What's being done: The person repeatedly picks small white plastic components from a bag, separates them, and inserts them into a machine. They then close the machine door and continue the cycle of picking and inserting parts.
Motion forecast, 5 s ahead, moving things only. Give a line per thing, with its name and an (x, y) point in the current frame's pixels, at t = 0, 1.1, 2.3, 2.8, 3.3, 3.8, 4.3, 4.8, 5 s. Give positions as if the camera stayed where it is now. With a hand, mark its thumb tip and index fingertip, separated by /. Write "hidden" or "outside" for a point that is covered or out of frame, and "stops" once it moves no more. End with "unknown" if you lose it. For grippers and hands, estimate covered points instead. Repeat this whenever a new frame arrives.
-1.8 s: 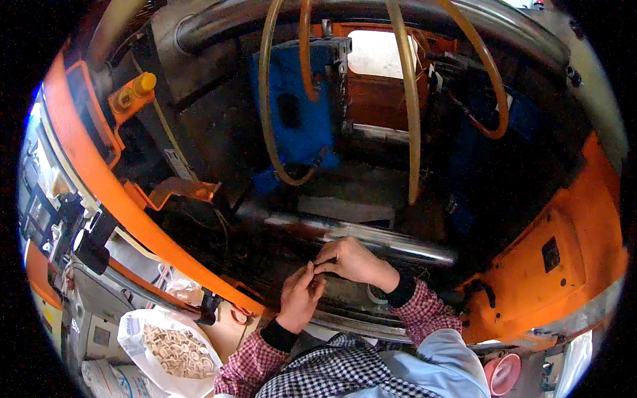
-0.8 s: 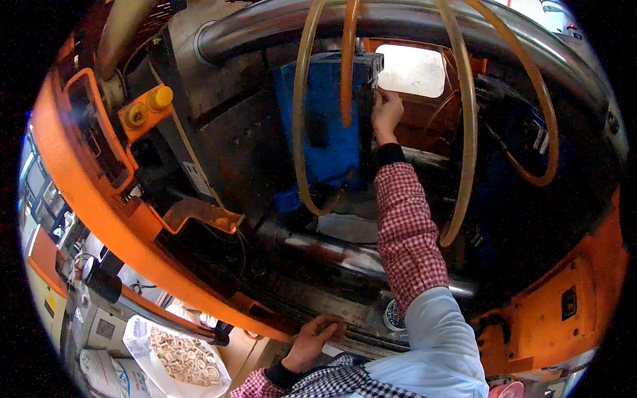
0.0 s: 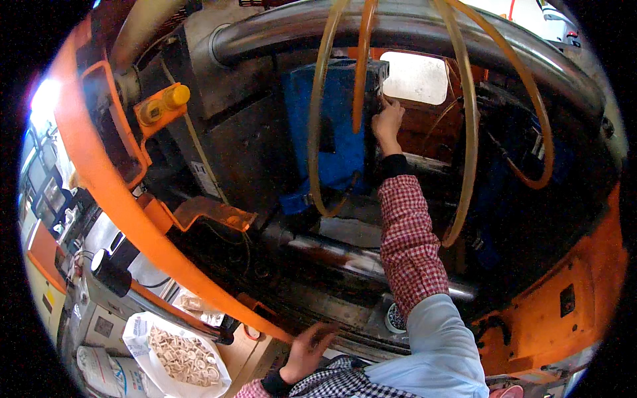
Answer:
orange sliding machine door with windows: (124, 214) (243, 264) (291, 295) stops
left hand: (328, 339)/(330, 328) outside/(404, 391) (257, 368)/(254, 361) (200, 353)/(199, 351) (207, 348)/(201, 348) (200, 351)/(198, 351) (193, 362)/(192, 360) stops
right hand: (382, 114)/(379, 96) (345, 380)/(338, 376) (308, 382)/(302, 382) (251, 378)/(243, 378) (215, 347)/(211, 341) (201, 347)/(199, 344) (195, 353)/(196, 353) stops

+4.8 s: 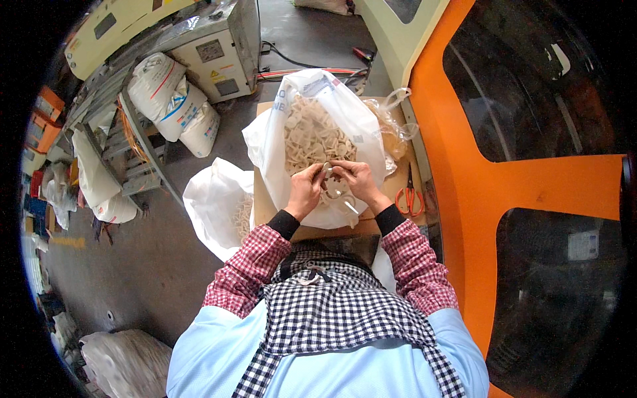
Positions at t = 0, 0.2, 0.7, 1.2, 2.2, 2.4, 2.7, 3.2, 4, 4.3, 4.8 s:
white plastic sprue with round parts: (333, 187) (327, 180) (313, 175) (322, 182) (312, 179) (321, 175) (345, 189) (351, 201) (327, 193) (319, 177) (324, 178)
left hand: (324, 172)/(325, 167) (322, 171)/(324, 168) (320, 177)/(316, 170) (315, 177)/(321, 175) (312, 169)/(311, 167) (312, 171)/(316, 169) (312, 185)/(324, 185) (341, 210)/(349, 225) (320, 201)/(319, 196) (311, 192)/(315, 195) (314, 194)/(314, 192)
right hand: (336, 169)/(331, 162) (334, 167)/(331, 163) (308, 162)/(306, 165) (330, 166)/(326, 158) (395, 191)/(399, 187) (380, 187)/(383, 177) (361, 184)/(356, 170) (361, 204)/(358, 187) (344, 181)/(338, 191) (337, 202)/(321, 191) (333, 207)/(328, 202)

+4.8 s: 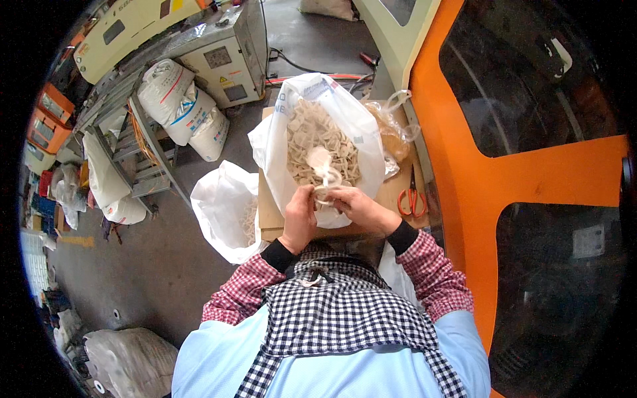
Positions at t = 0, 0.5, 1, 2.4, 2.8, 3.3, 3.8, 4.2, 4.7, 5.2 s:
orange sliding machine door with windows: (547, 264) (547, 264) (547, 264) (547, 264) (547, 264) (547, 264) (547, 264) (547, 264) (547, 264) (595, 310)
white plastic sprue with round parts: (323, 177) (313, 167) (316, 193) (311, 202) (312, 193) (238, 204) hidden hidden hidden hidden
left hand: (313, 192)/(313, 191) (307, 190)/(309, 186) (307, 202)/(311, 201) (311, 209)/(318, 212) (309, 208)/(315, 205) (232, 211)/(234, 206) (225, 209)/(218, 205) (219, 222)/(213, 219) (416, 317)/(449, 298) outside
right hand: (333, 205)/(327, 200) (340, 173)/(347, 165) (327, 199)/(319, 189) (330, 226)/(314, 210) (325, 205)/(331, 207) (341, 179)/(345, 177) (354, 216)/(355, 215) (344, 219)/(344, 216) (370, 258)/(371, 252) (411, 305)/(420, 298)

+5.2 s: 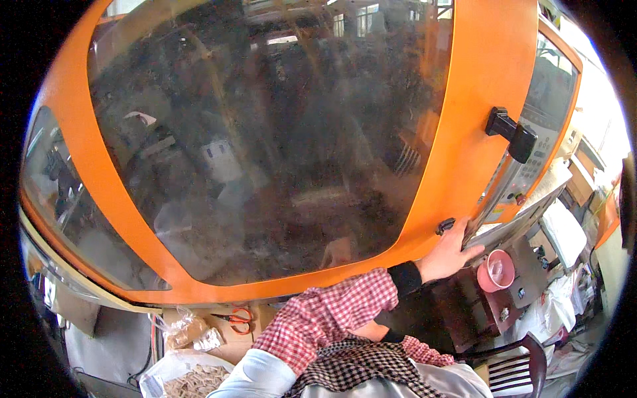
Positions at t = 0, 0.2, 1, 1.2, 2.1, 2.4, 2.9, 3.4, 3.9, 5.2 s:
orange sliding machine door with windows: (274, 149) (268, 143) (134, 137) (89, 191) (74, 231) (154, 270) stops
white plastic sprue with round parts: hidden hidden (290, 89) (290, 89) (266, 99) (274, 188) (260, 328) (253, 367) (248, 367) (206, 386)
left hand: (481, 246)/(472, 217) (478, 244)/(469, 222) (295, 296)/(276, 285) (244, 297)/(236, 296) (209, 299)/(206, 303) (233, 318)/(202, 323) (280, 336)/(260, 319) (286, 356)/(268, 341) (290, 352)/(268, 341) outside
right hand: (335, 320)/(329, 311) (350, 315)/(344, 302) (334, 220)/(331, 224) (280, 162)/(280, 155) (281, 94)/(278, 102) (299, 179)/(296, 192) (305, 297)/(300, 286) (285, 340)/(277, 333) (285, 344)/(279, 337) (313, 298)/(308, 295)

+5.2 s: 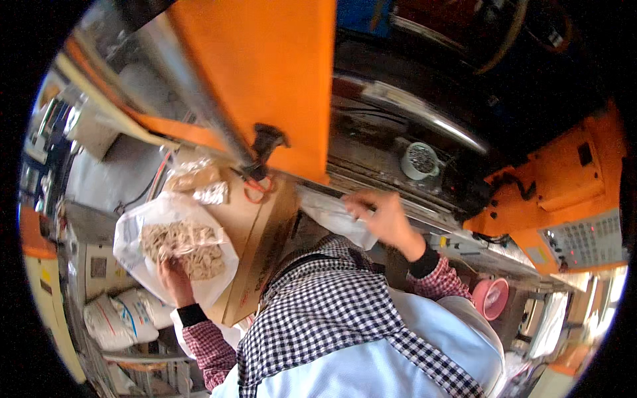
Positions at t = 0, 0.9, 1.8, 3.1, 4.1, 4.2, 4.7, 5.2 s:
small metal insert pin: hidden hidden (418, 120) (392, 6) hidden hidden hidden hidden
small metal insert pin: hidden hidden hidden hidden (371, 115) (377, 71) outside outside
left hand: (170, 261)/(166, 252) (388, 198)/(388, 200) (403, 160)/(408, 157) (373, 158)/(380, 159) (364, 113)/(377, 121) (363, 112)/(375, 119) (366, 138)/(376, 142) (356, 140)/(365, 143)
right hand: (352, 207)/(349, 200) (423, 167)/(423, 162) (424, 122)/(423, 120) (391, 6)/(402, 2) (382, 111)/(380, 108) (384, 71)/(383, 68) (405, 3)/(410, 3) (384, 4)/outside

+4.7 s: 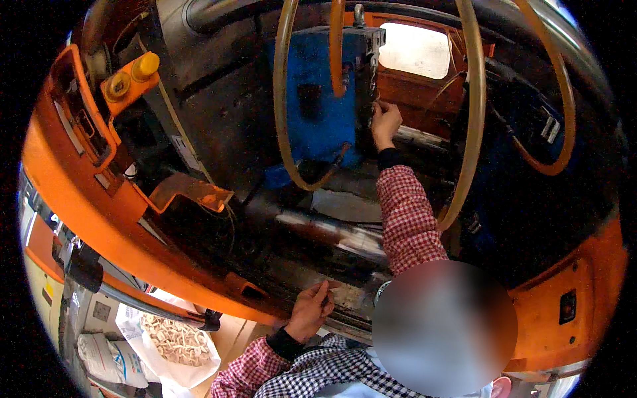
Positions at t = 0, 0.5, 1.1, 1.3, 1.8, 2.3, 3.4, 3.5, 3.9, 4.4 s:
small metal insert pin: (376, 102) (355, 106) hidden hidden hidden hidden hidden hidden hidden hidden
small metal insert pin: hidden hidden (323, 273) (331, 247) (362, 92) (364, 81) hidden hidden hidden hidden
small metal insert pin: hidden hidden hidden hidden hidden hidden (338, 295) (336, 294) (337, 250) (367, 70)
left hand: (325, 284)/(337, 286) (315, 287)/(327, 287) (316, 268)/(328, 280) (317, 266)/(333, 273) (313, 286)/(325, 292) (311, 287)/(323, 291) (333, 290)/(345, 292) (331, 290)/(344, 291) (313, 289)/(335, 284) (303, 305)/(317, 301)
right hand: (376, 110)/(382, 108) (353, 117)/(355, 108) (326, 280)/(327, 272) (337, 246)/(335, 245) (366, 97)/(368, 93) (363, 87)/(371, 78) (345, 304)/(345, 296) (344, 304)/(344, 298) (342, 262)/(342, 257) (366, 73)/(369, 71)

